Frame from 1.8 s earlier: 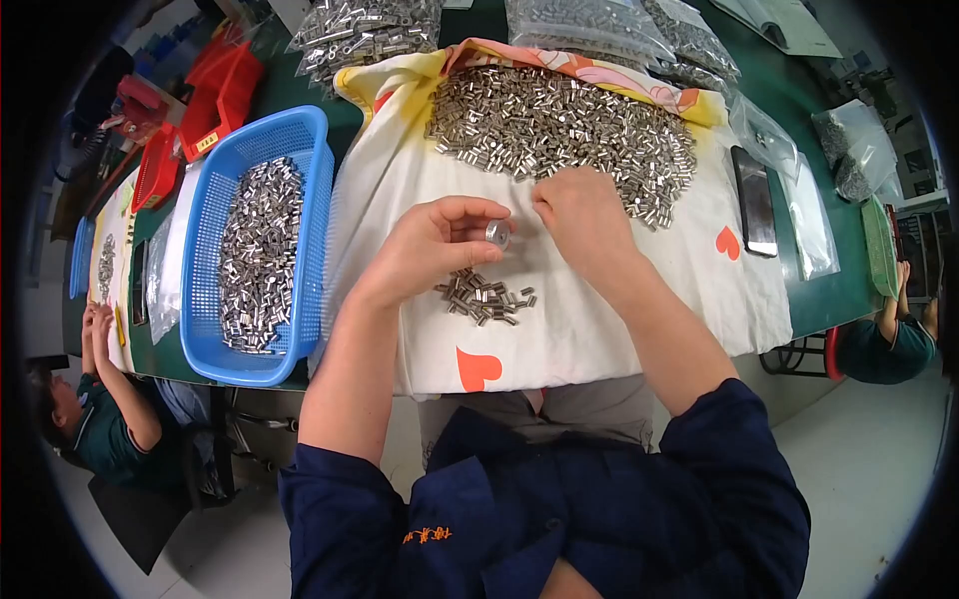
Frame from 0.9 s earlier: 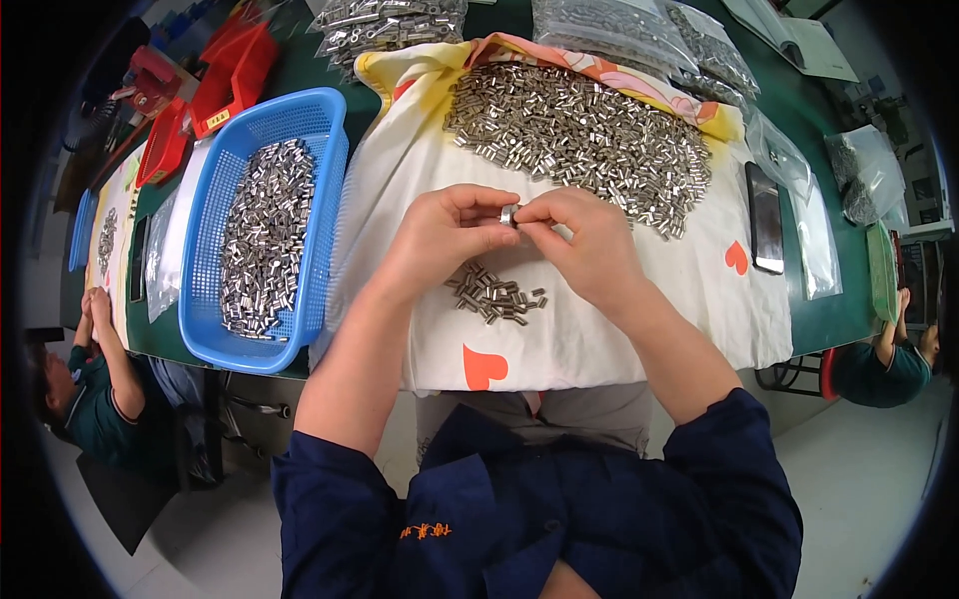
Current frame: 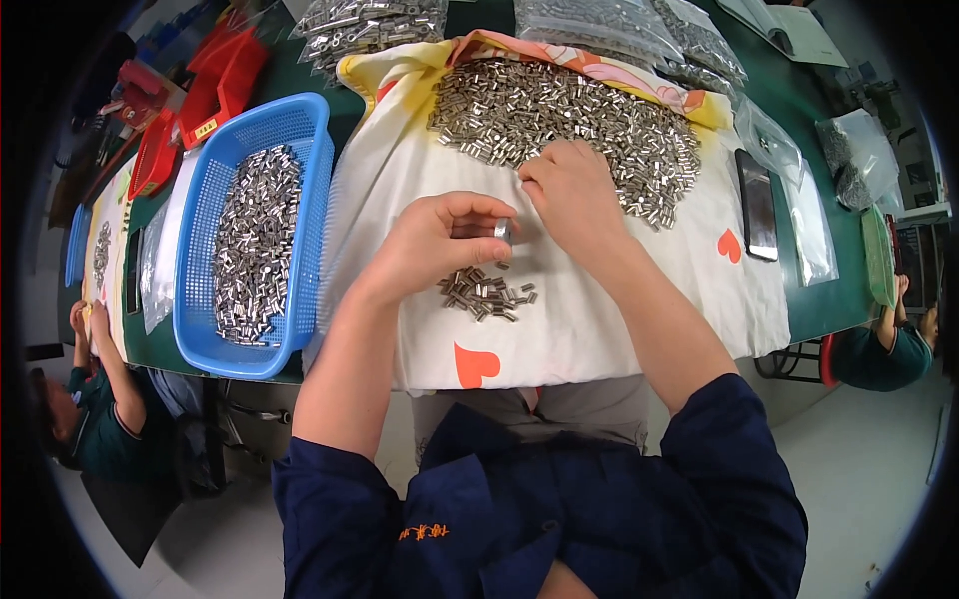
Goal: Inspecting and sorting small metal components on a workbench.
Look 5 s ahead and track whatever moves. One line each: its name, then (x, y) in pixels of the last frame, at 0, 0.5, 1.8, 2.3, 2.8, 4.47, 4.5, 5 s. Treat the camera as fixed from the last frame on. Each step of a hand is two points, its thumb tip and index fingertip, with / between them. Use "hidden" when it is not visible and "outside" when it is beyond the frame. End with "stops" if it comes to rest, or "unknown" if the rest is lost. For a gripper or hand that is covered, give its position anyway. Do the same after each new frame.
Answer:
round metal ring gauge: (503, 231) (497, 210) (509, 247) (498, 224) (501, 221) (499, 218) (500, 217) (500, 227)
left hand: (506, 252)/(512, 220) (498, 227)/(498, 193) (508, 267)/(516, 235) (496, 240)/(500, 204) (499, 235)/(501, 202) (497, 234)/(501, 198) (497, 234)/(501, 199) (500, 242)/(504, 209)
right hand: (531, 185)/(532, 177) (521, 214)/(517, 207) (562, 203)/(556, 200) (533, 221)/(519, 214) (522, 231)/(499, 188) (526, 228)/(520, 218) stops

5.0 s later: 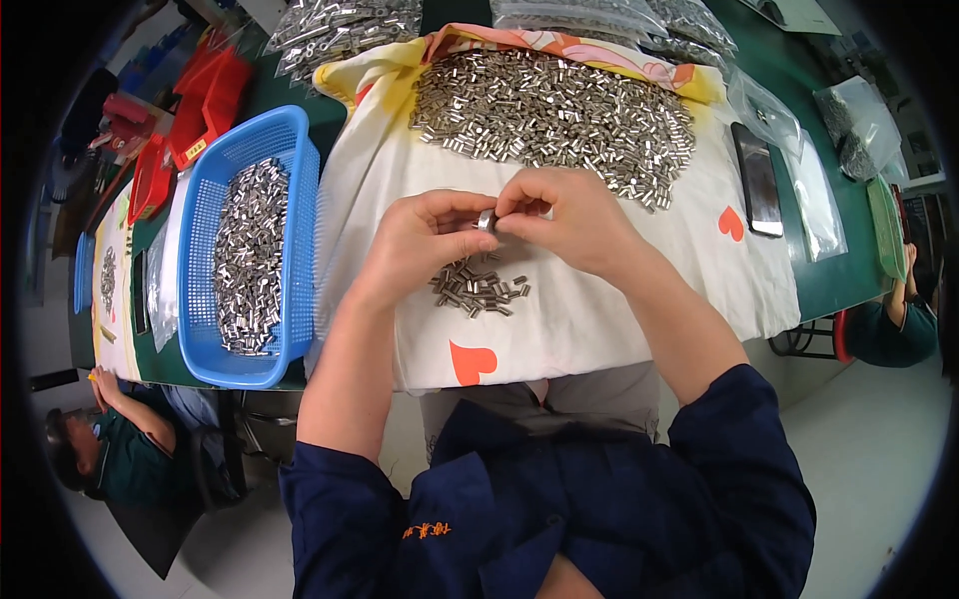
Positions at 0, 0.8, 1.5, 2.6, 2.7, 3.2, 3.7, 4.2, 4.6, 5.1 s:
round metal ring gauge: (487, 222) (496, 240) (482, 210) (499, 249) (498, 241) (483, 208) (481, 206) (489, 224) (506, 252) (487, 207)
small metal sleeve: hidden (532, 190) (493, 211) hidden hidden hidden hidden hidden hidden hidden
left hand: (488, 236)/(490, 203) (497, 260)/(505, 225) (481, 228)/(483, 191) (500, 270)/(508, 237) (498, 261)/(505, 231) (481, 226)/(483, 188) (480, 224)/(480, 193) (490, 239)/(491, 203) (499, 277)/(509, 244) (484, 224)/(483, 188)
right hand: (514, 223)/(508, 205) (547, 184)/(545, 182) (509, 218)/(506, 210) (555, 183)/(552, 179) (550, 188)/(547, 186) (525, 199)/(516, 194) (506, 215)/(508, 211) (513, 222)/(509, 207) (536, 167)/(533, 165) (509, 214)/(505, 203)

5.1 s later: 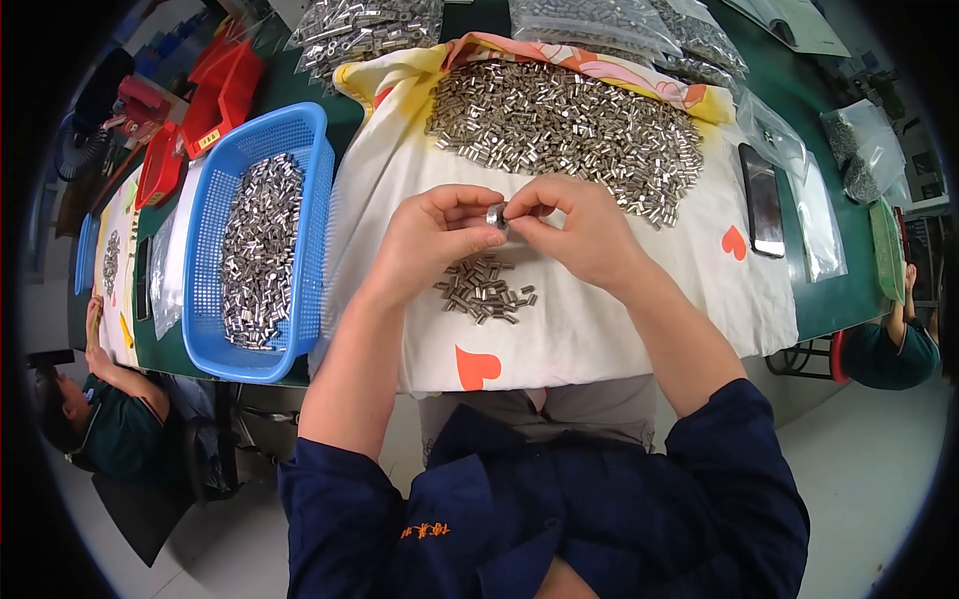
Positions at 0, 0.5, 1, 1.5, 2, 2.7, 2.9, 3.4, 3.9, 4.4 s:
round metal ring gauge: (498, 216) (492, 213) (503, 236) (504, 237) (496, 217) (491, 219) (502, 238) (518, 263) (499, 217) (496, 214)
left hand: (494, 233)/(494, 197) (493, 230)/(492, 201) (502, 252)/(506, 219) (506, 258)/(510, 227) (492, 234)/(496, 201) (492, 232)/(491, 203) (502, 254)/(508, 222) (515, 285)/(522, 255) (496, 238)/(502, 203) (494, 229)/(496, 196)
right hand: (519, 224)/(516, 213) (514, 221)/(516, 219) (526, 217)/(529, 206) (556, 189)/(555, 188) (519, 227)/(516, 219) (516, 220)/(518, 214) (518, 238)/(522, 227) (536, 176)/(540, 167) (537, 183)/(542, 178) (513, 225)/(515, 215)

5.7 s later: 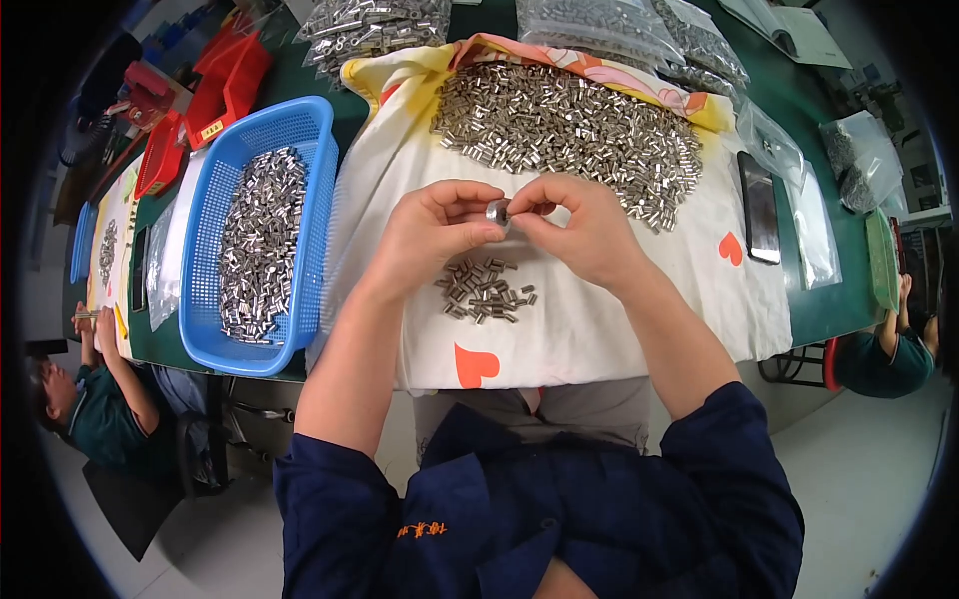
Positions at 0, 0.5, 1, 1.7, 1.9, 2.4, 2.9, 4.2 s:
round metal ring gauge: (498, 213) (501, 217) (514, 240) (500, 212) (494, 215) (510, 258) (494, 219) (497, 231)
small metal sleeve: hidden hidden hidden hidden hidden (568, 201) (521, 202) (509, 225)
left hand: (492, 229)/(494, 193) (498, 230)/(500, 202) (514, 260)/(519, 230) (499, 230)/(500, 200) (494, 230)/(495, 200) (507, 277)/(514, 247) (494, 235)/(497, 202) (495, 248)/(502, 216)
right hand: (521, 218)/(518, 210) (523, 228)/(526, 217) (549, 182)/(554, 180) (519, 220)/(524, 215) (518, 228)/(519, 217) (584, 193)/(581, 186) (540, 202)/(535, 199) (520, 233)/(522, 220)

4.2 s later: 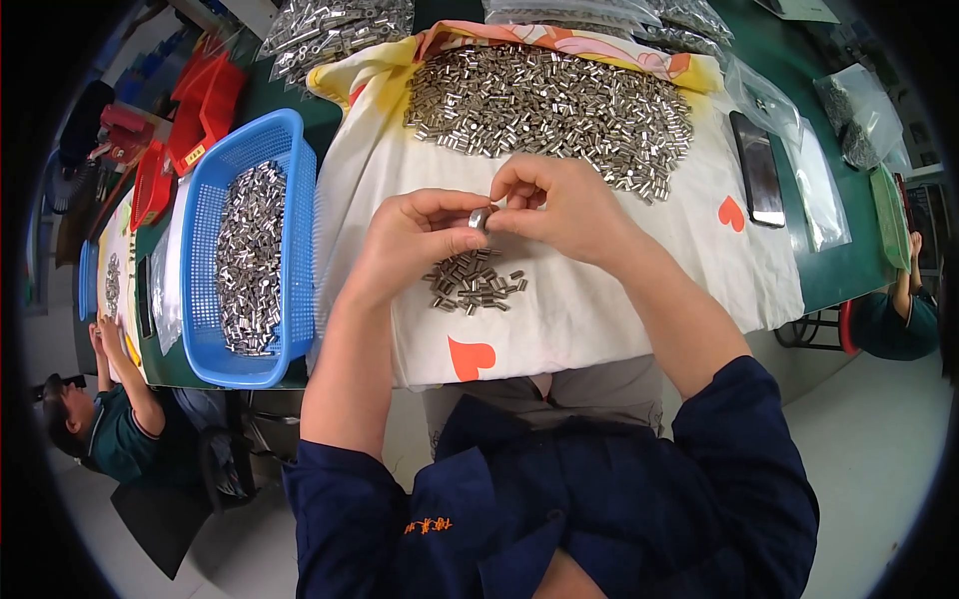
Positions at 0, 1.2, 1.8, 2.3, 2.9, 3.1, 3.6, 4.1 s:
round metal ring gauge: (481, 219) (417, 218) (460, 196) (465, 213) (510, 267) (505, 278) (496, 286) (487, 246)
large pile of metal sleeves: (551, 109) (551, 109) (551, 109) (551, 109) (554, 108) (547, 103) (543, 117) (531, 107)
small metal sleeve: hidden (478, 199) (468, 198) (472, 217) hidden hidden hidden hidden
left hand: (480, 237)/(484, 203) (418, 236)/(412, 200) (459, 212)/(459, 178) (466, 231)/(467, 196) (502, 288)/(507, 250) (496, 300)/(501, 262) (487, 307)/(497, 274) (484, 268)/(496, 238)
right hand: (504, 218)/(504, 205) (494, 194)/(484, 186) (484, 201)/(479, 193) (487, 220)/(489, 209) (595, 189)/(582, 120) (557, 190)/(532, 125) (501, 103)/(479, 71) (516, 164)/(522, 165)

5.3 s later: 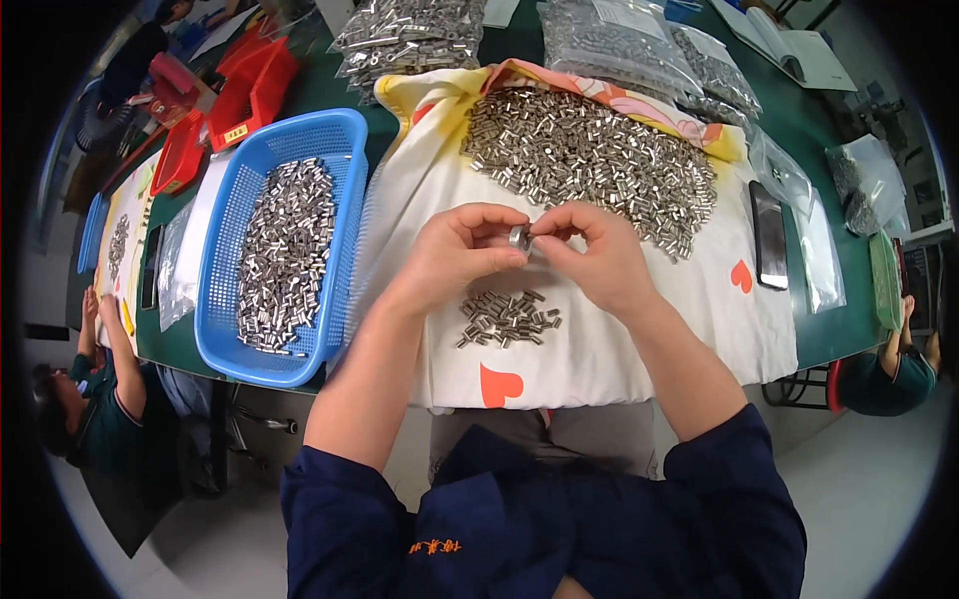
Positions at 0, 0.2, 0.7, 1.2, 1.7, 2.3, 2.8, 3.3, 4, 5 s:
round metal ring gauge: (520, 238) (526, 240) (523, 261) (531, 279) (521, 239) (521, 240) (531, 272) (531, 270) (521, 242) (520, 244)
small metal sleeve: hidden hidden hidden hidden hidden hidden hidden hidden (533, 199) (529, 244)
left hand: (520, 256)/(525, 221) (526, 259)/(528, 223) (522, 280)/(528, 246) (523, 300)/(536, 267) (520, 255)/(524, 220) (521, 257)/(523, 229) (531, 288)/(533, 258) (530, 292)/(534, 262) (521, 263)/(525, 235) (522, 258)/(524, 230)
right hand: (546, 241)/(542, 232) (544, 250)/(544, 242) (550, 254)/(550, 240) (558, 216)/(560, 217) (546, 251)/(544, 246) (543, 247)/(539, 238) (547, 237)/(553, 228) (548, 212)/(547, 210) (545, 211)/(541, 207) (539, 249)/(539, 236)

